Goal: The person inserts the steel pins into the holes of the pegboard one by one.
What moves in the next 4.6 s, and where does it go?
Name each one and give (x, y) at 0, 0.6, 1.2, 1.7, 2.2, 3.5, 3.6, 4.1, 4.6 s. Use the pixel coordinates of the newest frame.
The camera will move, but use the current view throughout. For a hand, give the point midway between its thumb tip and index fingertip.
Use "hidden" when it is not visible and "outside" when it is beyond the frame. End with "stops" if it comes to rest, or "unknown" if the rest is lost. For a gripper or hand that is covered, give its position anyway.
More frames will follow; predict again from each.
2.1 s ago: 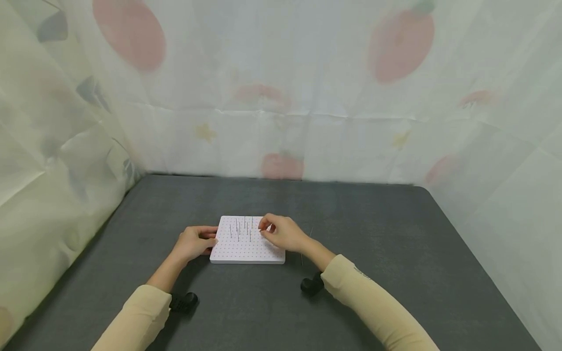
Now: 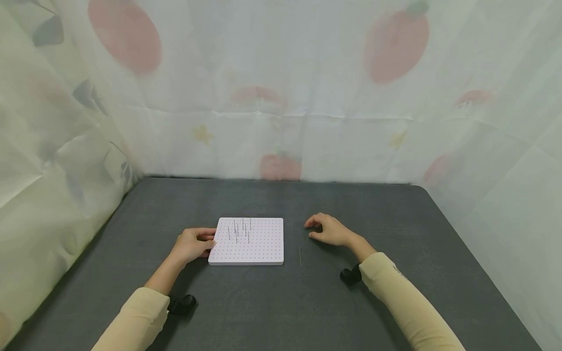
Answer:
thin steel pin: hidden (311, 239) (304, 235) (301, 234) (301, 235) (296, 227) (295, 227) (287, 221) (276, 221)

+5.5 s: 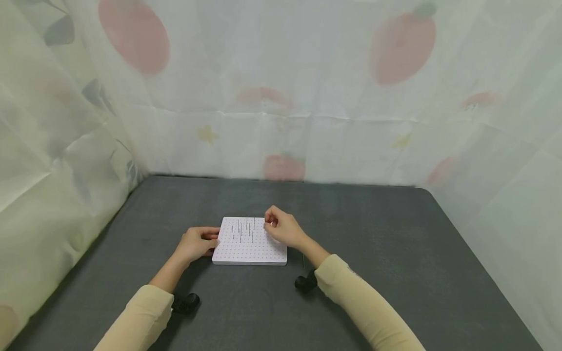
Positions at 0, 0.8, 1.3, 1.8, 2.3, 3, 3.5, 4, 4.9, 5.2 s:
right hand: (260, 224) (253, 225) (253, 227) (252, 228) (255, 229) (272, 230) (286, 234) (293, 247) (296, 254) (297, 254)

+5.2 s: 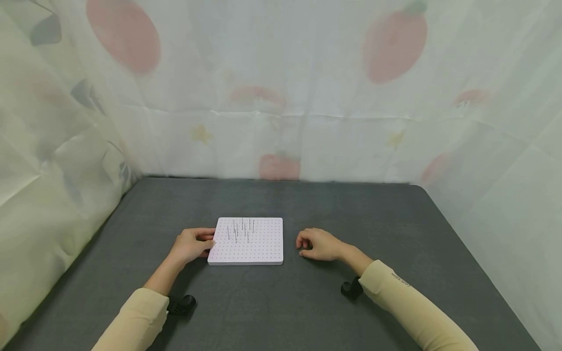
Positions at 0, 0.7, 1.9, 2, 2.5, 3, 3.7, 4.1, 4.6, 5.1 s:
thin steel pin: (299, 255) (295, 252) (297, 253) (297, 252) (295, 243) (289, 234) (278, 226) (270, 229) (263, 231) (258, 234)
right hand: (293, 253) (294, 252) (293, 253) (294, 253) (293, 246) (286, 237) (273, 230) (266, 228) (258, 227) (253, 230)

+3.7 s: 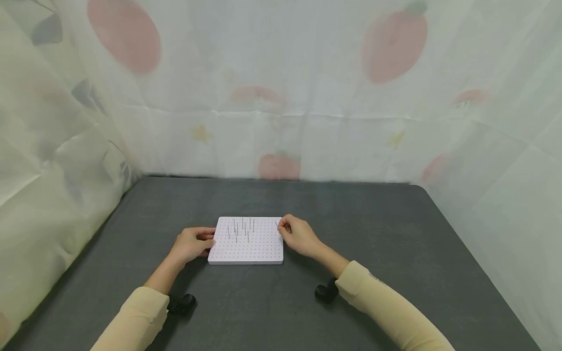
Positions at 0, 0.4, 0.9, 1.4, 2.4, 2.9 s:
thin steel pin: (278, 225) (270, 228) (263, 230) (258, 233) stops
right hand: (273, 230) (266, 228) (258, 227) (254, 230) (251, 233) (253, 234)

